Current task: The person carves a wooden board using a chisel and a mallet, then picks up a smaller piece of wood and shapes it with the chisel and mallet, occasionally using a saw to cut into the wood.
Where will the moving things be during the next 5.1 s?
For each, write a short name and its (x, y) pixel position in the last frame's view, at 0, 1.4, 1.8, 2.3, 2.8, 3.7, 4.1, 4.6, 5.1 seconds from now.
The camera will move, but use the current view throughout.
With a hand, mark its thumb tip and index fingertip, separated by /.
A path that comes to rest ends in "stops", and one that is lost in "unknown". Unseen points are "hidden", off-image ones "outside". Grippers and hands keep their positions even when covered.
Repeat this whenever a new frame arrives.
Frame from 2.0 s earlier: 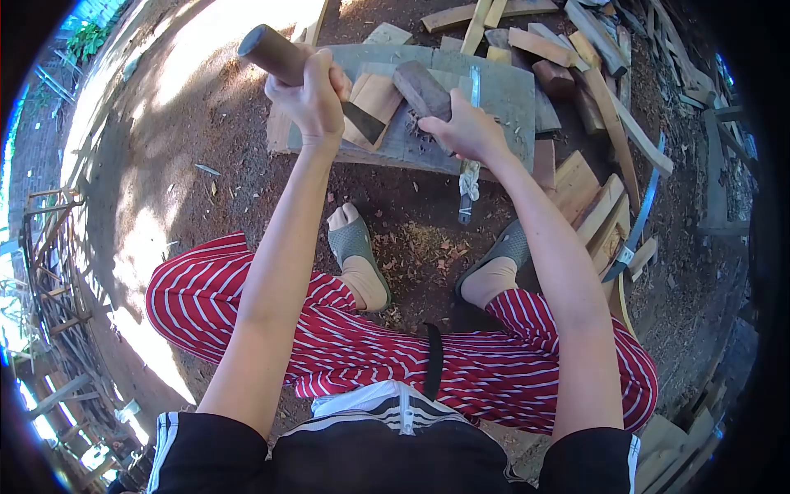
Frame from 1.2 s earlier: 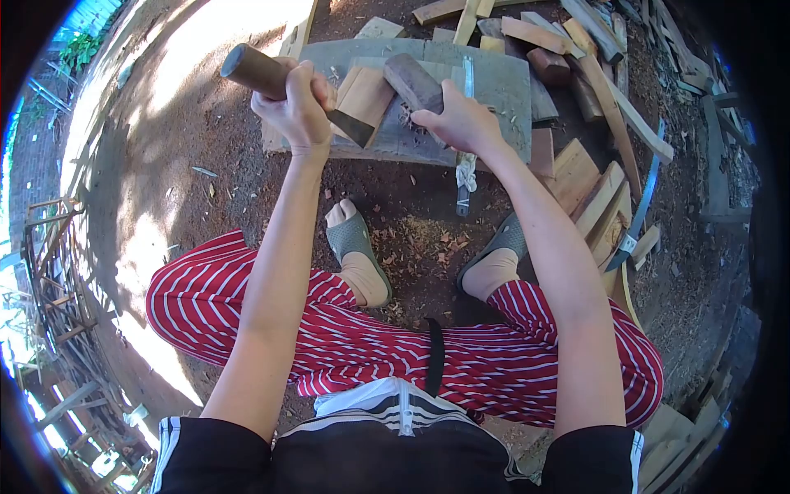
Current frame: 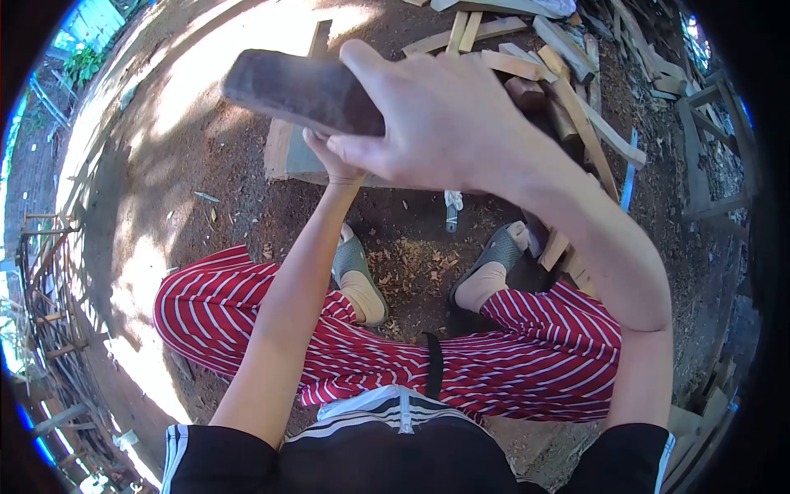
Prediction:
wooden-handled chisel: hidden (312, 120) (294, 132) (325, 92) (328, 95) (351, 104) (347, 99) (350, 100) (353, 102)
dark wooden block mallet: (333, 101) (390, 103) (390, 122) (388, 118) (385, 120) (388, 119) (437, 54) (355, 71) (334, 10)
left hand: (314, 119)/(323, 106) (306, 89)/(306, 101) (277, 102)/(277, 112) (329, 60)/(324, 71) (329, 65)/(326, 78) (357, 83)/(357, 102) (361, 86)/(358, 100) (368, 90)/(356, 90) (381, 92)/(363, 87)
right hand: (345, 131)/(372, 84) (396, 128)/(416, 92) (397, 139)/(411, 113) (396, 139)/(411, 111) (396, 139)/(410, 112) (396, 139)/(413, 111) (430, 35)/outside (362, 93)/(382, 59) (361, 75)/(385, 10)

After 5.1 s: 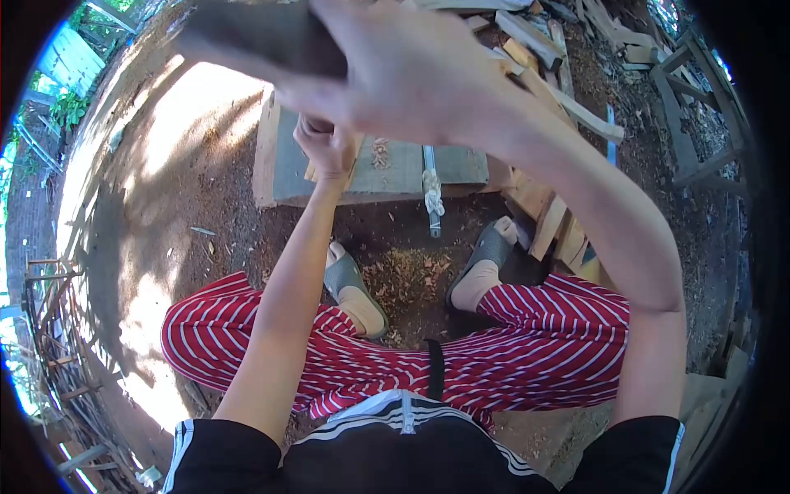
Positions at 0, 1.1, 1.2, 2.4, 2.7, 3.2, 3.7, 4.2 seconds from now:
wooden-handled chisel: (321, 126) (293, 122) (337, 92) (452, 155) (444, 141) (419, 105) stops
dark wooden block mallet: (290, 43) (460, 126) stops
small curved light wood piece: (346, 161) (346, 161) (346, 161) (346, 116) (378, 119) (360, 117) (365, 131) (346, 102)
left hand: (347, 113)/(330, 110) (298, 98)/(300, 108) (365, 86)/(356, 85) (346, 117)/(344, 98) (357, 108)/(357, 97) (318, 81)/(342, 92) (335, 97)/(368, 108) (339, 104)/(339, 95)
right hand: (306, 105)/(324, 40) (416, 99)/(419, 80) (382, 85)/(383, 61) (468, 184)/(453, 179) (413, 125)/(408, 132) (387, 119)/(394, 144) (386, 120)/(386, 145) (408, 133)/(411, 139)

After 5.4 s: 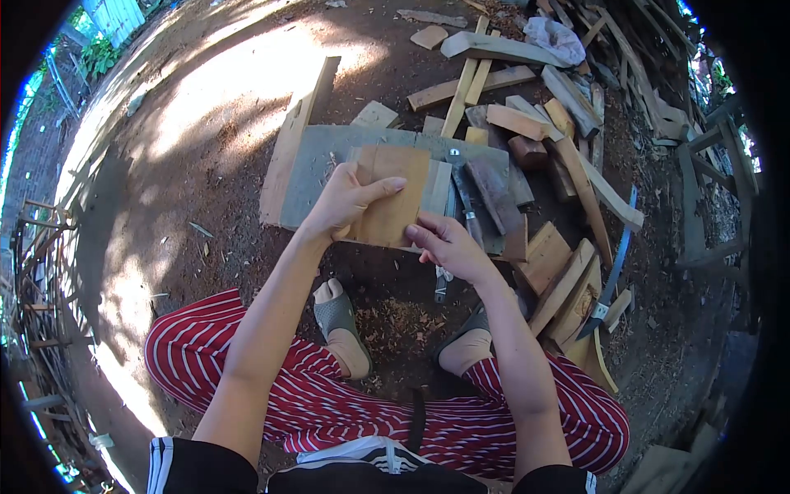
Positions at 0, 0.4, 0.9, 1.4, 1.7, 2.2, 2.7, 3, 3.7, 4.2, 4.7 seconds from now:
wooden-handled chisel: (470, 215) (470, 215) (470, 227) (474, 220) (451, 147) (260, 157) (314, 155) (331, 154) (312, 153) (339, 147) (329, 149)
small curved light wood piece: (388, 195) (365, 202) (366, 204) (340, 210) (340, 210) (340, 210) (380, 196) (395, 194) stops
left hand: (402, 185)/(400, 178) (388, 195)/(390, 165) (386, 224)/(378, 166) (377, 190)/(366, 146) (449, 199)/(452, 134) (283, 108)/(283, 136) (334, 111)/(331, 138) (340, 104)/(339, 130) (301, 92)/(301, 118) (365, 103)/(354, 135) (352, 108)/(343, 141)
right hand: (406, 225)/(403, 235) (451, 232)/(448, 226) (485, 262)/(465, 253) (471, 245)/(465, 228) (410, 135)/(437, 95) (379, 199)/(369, 153) (408, 213)/(410, 168) (412, 208)/(409, 168) (431, 215)/(425, 200) (484, 201)/(502, 169) (484, 201)/(502, 168)

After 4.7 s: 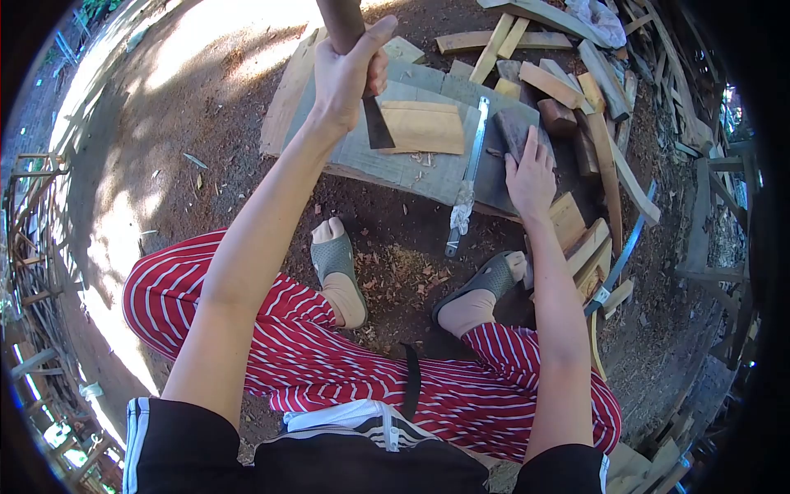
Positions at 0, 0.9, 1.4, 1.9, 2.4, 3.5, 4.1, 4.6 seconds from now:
wooden-handled chisel: (359, 64) (362, 73) (354, 75) (342, 78) (343, 79) (383, 69) (392, 75) (417, 93)
dark wooden block mallet: (520, 141) (519, 140) (519, 139) (519, 141) (519, 140) hidden outside (469, 29)
left hand: (391, 25)/(373, 60) (405, 42)/(383, 71) (391, 39)/(373, 73) (373, 34)/(361, 74) (373, 36)/(360, 78) (416, 70)/(397, 81) (422, 74)/(407, 82) (444, 97)/(437, 83)
right hand: (510, 157)/(535, 127) (510, 157)/(536, 126) (510, 157)/(536, 127) (509, 157)/(537, 133) (510, 157)/(537, 133) outside unknown

